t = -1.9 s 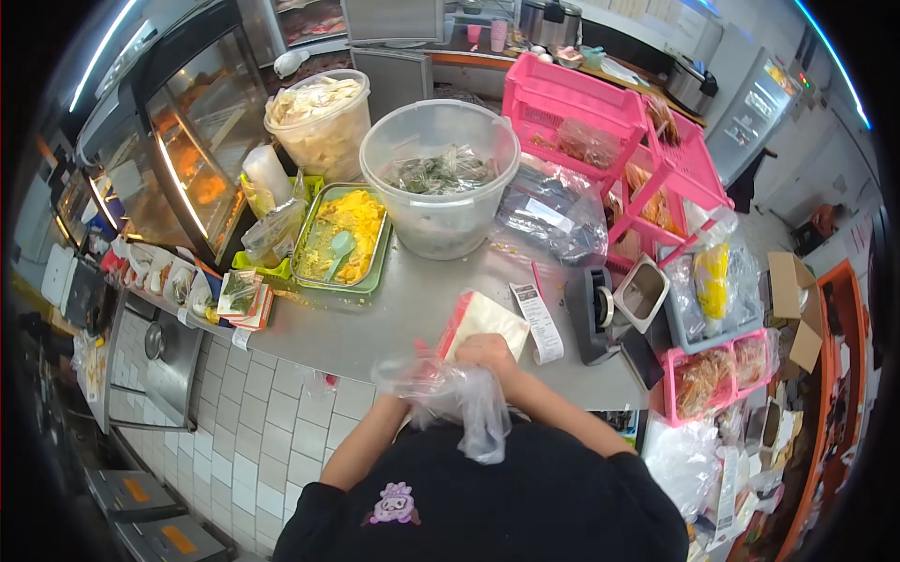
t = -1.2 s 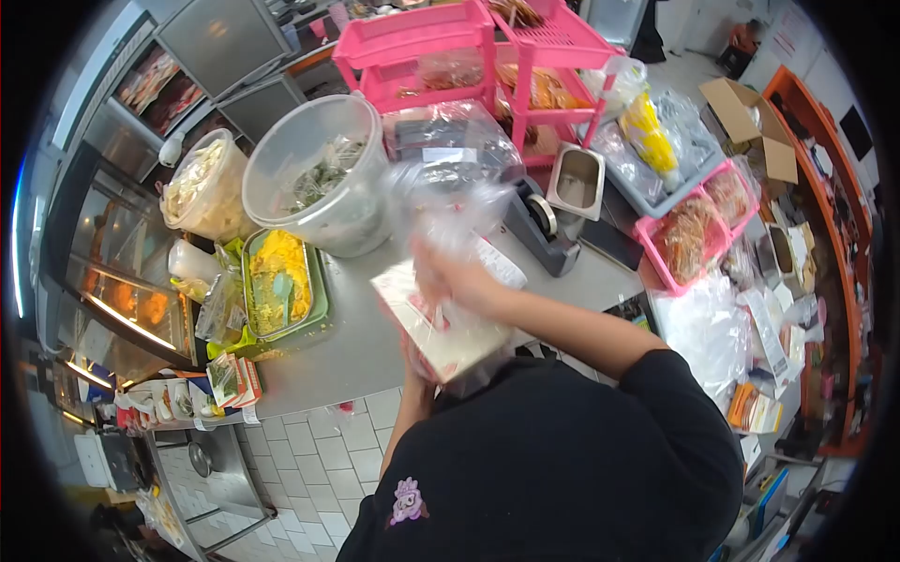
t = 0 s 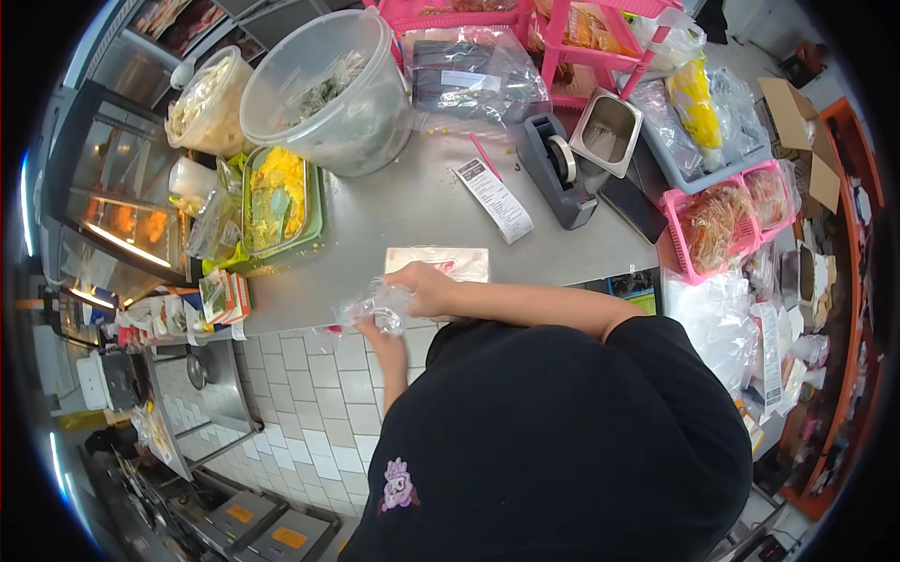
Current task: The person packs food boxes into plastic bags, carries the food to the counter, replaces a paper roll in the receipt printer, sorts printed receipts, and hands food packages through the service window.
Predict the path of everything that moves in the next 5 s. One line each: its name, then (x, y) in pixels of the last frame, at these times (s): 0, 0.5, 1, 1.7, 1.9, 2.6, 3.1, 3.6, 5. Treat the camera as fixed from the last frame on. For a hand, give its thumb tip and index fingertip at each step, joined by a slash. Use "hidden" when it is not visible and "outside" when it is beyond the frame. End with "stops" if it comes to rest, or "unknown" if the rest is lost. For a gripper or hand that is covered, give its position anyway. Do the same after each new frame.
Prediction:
red and cream food box in clear plastic bag: (433, 273) (456, 283) (449, 274) (457, 310) (457, 305) (456, 277) (438, 276) (441, 286) (455, 285)
left hand: (396, 307)/(358, 296) (391, 326)/(393, 315) (402, 306)/(406, 291) (419, 324)/(419, 299) (425, 329)/(424, 303) (425, 287)/(408, 271) (442, 291)/(441, 279) (439, 303)/(452, 292) (442, 308)/(442, 298)
right hand: (396, 310)/(384, 294) (413, 370)/(400, 361) (406, 350)/(395, 335) (467, 296)/(494, 231) (469, 306)/(492, 236) (432, 284)/(433, 258) (444, 280)/(435, 226) (474, 276)/(447, 223) (593, 131)/(594, 134)

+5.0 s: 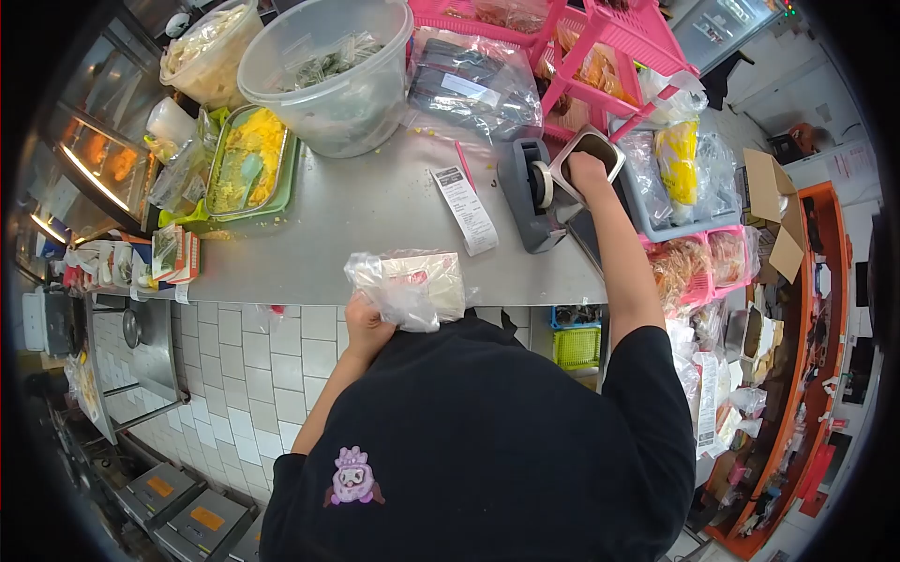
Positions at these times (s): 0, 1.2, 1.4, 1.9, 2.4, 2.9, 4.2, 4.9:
red and cream food box in clear plastic bag: (415, 287) (398, 282) (409, 280) (401, 279) (401, 279) (394, 283) (395, 280) (401, 278)
left hand: (398, 308)/(399, 297) (397, 299)/(392, 284) stops
right hand: (576, 165)/(575, 168) (406, 242)/(404, 246) (410, 289)/(405, 275) (427, 298)/(420, 288) (432, 280)/(428, 280) (427, 284)/(420, 276) (421, 287)/(418, 281) (419, 281)/(415, 278)

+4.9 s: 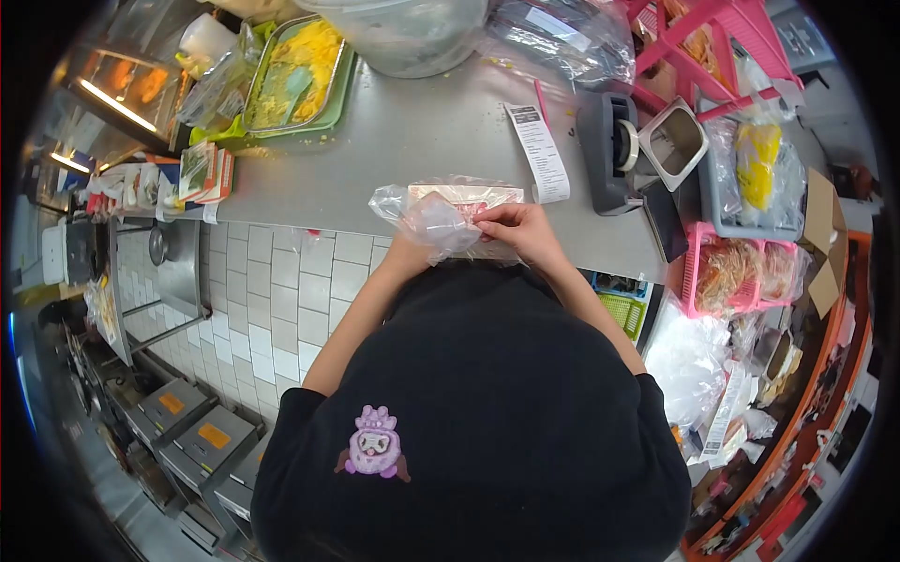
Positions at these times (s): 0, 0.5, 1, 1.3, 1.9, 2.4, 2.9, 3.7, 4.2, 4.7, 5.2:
red and cream food box in clear plastic bag: (461, 218) (470, 214) (471, 213) (473, 214) (473, 211) (473, 210) (453, 213) (411, 164) stops
short printed order receipt: (539, 152) (539, 152) (539, 152) (539, 152) (539, 152) (539, 152) (540, 151) (494, 142) (607, 234) (601, 216) (632, 227)
left hand: (464, 235)/(452, 220) (460, 233)/(453, 213) (465, 239)/(457, 223) (469, 238)/(463, 220) (473, 236)/(464, 217) (474, 240)/(466, 219) (445, 220)/(444, 198) (526, 148)/(535, 146) (619, 218)/(631, 216) (623, 219)/(632, 223) (644, 253)/(647, 261)
right hand: (483, 225)/(478, 221) (481, 229)/(477, 224) (487, 233)/(480, 224) (487, 242)/(486, 226) (486, 246)/(485, 230) (487, 246)/(483, 224) (545, 207)/(556, 191) (567, 197)/(576, 189) (635, 181)/(631, 190) (637, 257)/(631, 267) (694, 250)/(694, 259)

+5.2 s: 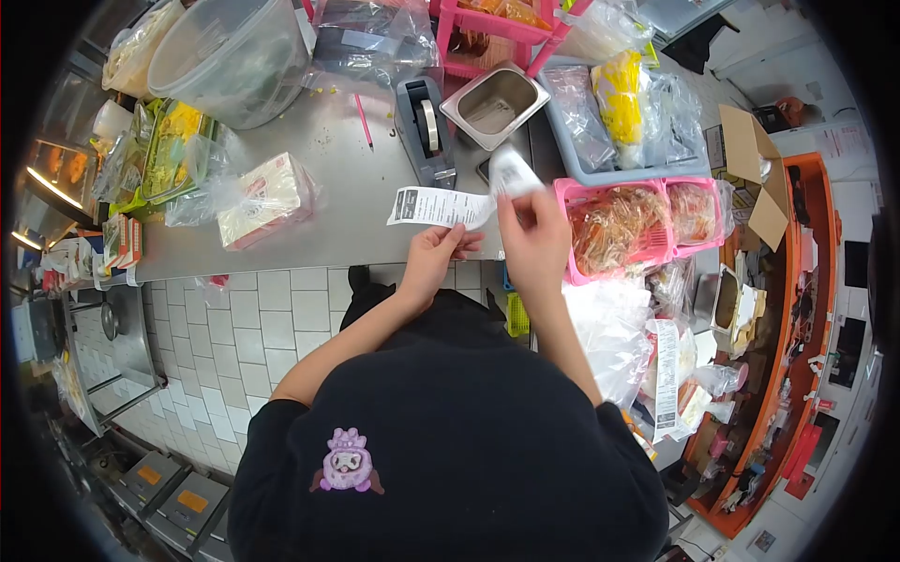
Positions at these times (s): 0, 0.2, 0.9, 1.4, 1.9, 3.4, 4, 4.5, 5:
red and cream food box in clear plastic bag: (264, 201) (264, 201) (264, 201) (264, 201) (264, 201) (595, 538) outside outside outside
short printed order receipt: (457, 204) (457, 213) (435, 216) (423, 235) (278, 194) outside outside outside outside
bunch of bagged food boxes with receipts: (679, 381) (679, 381) (679, 381) (679, 381) (679, 381) (679, 381) (668, 397) (709, 467) (676, 543)
left hand: (461, 224)/(475, 232) (461, 226)/(472, 233) (461, 234)/(471, 238) (406, 244)/(412, 244) (261, 198)/(258, 188) (719, 379)/(740, 346) (717, 401)/(707, 385) (773, 486)/(775, 469) outside/(730, 553)
right hand: (499, 198)/(508, 208) (520, 133)/(529, 139) (453, 191)/(450, 199) (439, 207)/(437, 209) (286, 178)/(289, 179) outside outside outside outside

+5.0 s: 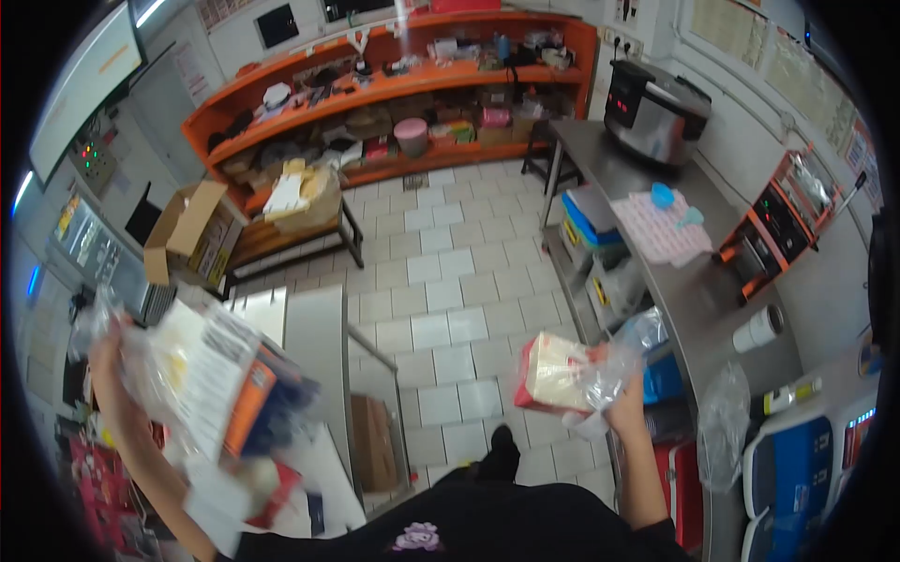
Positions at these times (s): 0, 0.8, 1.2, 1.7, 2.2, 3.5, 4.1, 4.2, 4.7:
red and cream food box in clear plastic bag: (560, 375) (485, 132) (454, 85) (441, 68) (429, 63) stops
short printed order receipt: (585, 423) (492, 138) (471, 95) (453, 76) (437, 61) stops
bunch of bagged food boxes with receipts: (225, 393) (387, 140) (382, 107) (396, 76) (404, 77) stops
left hand: (111, 320)/(122, 313) (367, 83)/(364, 87) (378, 70)/(380, 69) (392, 48)/(393, 50) (402, 50)/(403, 52) (373, 56)/(372, 57) (360, 75)/(358, 70) stops
right hand: (599, 371)/(595, 360) (497, 116)/(491, 115) (462, 71)/(458, 70) (445, 57)/(442, 55) (433, 57)/(434, 52) (441, 59)/(442, 56) (369, 78)/(370, 77) (361, 72)/(361, 68) (360, 67)/(362, 66)

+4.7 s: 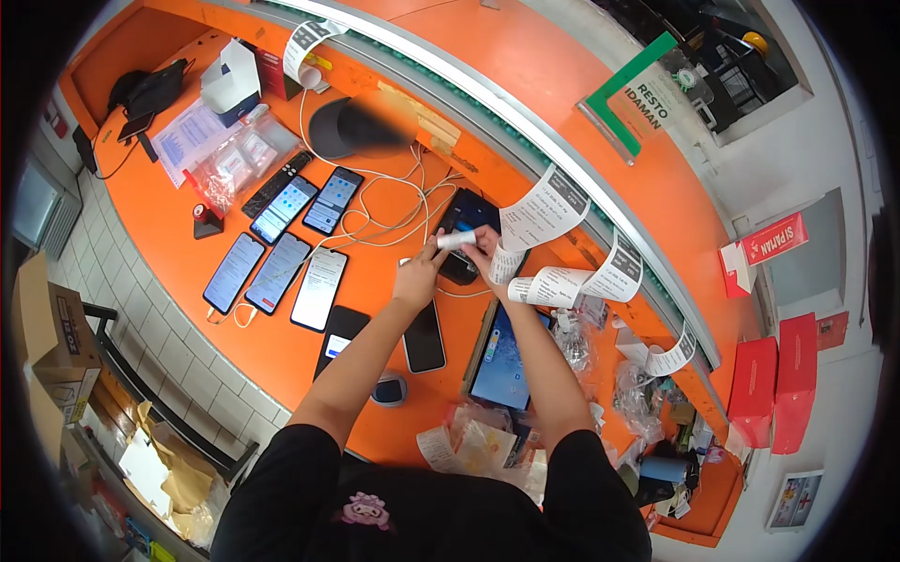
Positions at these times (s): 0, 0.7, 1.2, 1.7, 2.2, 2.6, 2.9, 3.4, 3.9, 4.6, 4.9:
long printed receipt with QR code: (457, 240) (497, 391) (579, 478) (590, 482) (543, 494) (531, 484) (534, 483) (519, 470) (557, 458) (400, 313) (379, 302)
torn-off receipt stub: hidden hidden hidden hidden hidden hidden hidden hidden (555, 508) (690, 384) (706, 380)
left hand: (427, 276)/(447, 248) (488, 335)/(497, 320) (603, 407)/(599, 330) (602, 419)/(606, 396) (509, 337)/(527, 299) (531, 435)/(535, 415) (496, 438)/(513, 438) (513, 386)/(528, 349) (481, 327)/(491, 311) (347, 239)/(355, 221) (356, 236)/(367, 229)
right hand: (468, 246)/(477, 243) (496, 407)/(517, 357) (559, 480)/(551, 464) (563, 469)/(552, 468) (536, 487)/(529, 477) (519, 474)/(531, 443) (530, 467)/(550, 438) (510, 470)/(504, 467) (580, 471)/(570, 468) (714, 378)/(723, 377) (715, 370)/(723, 369)

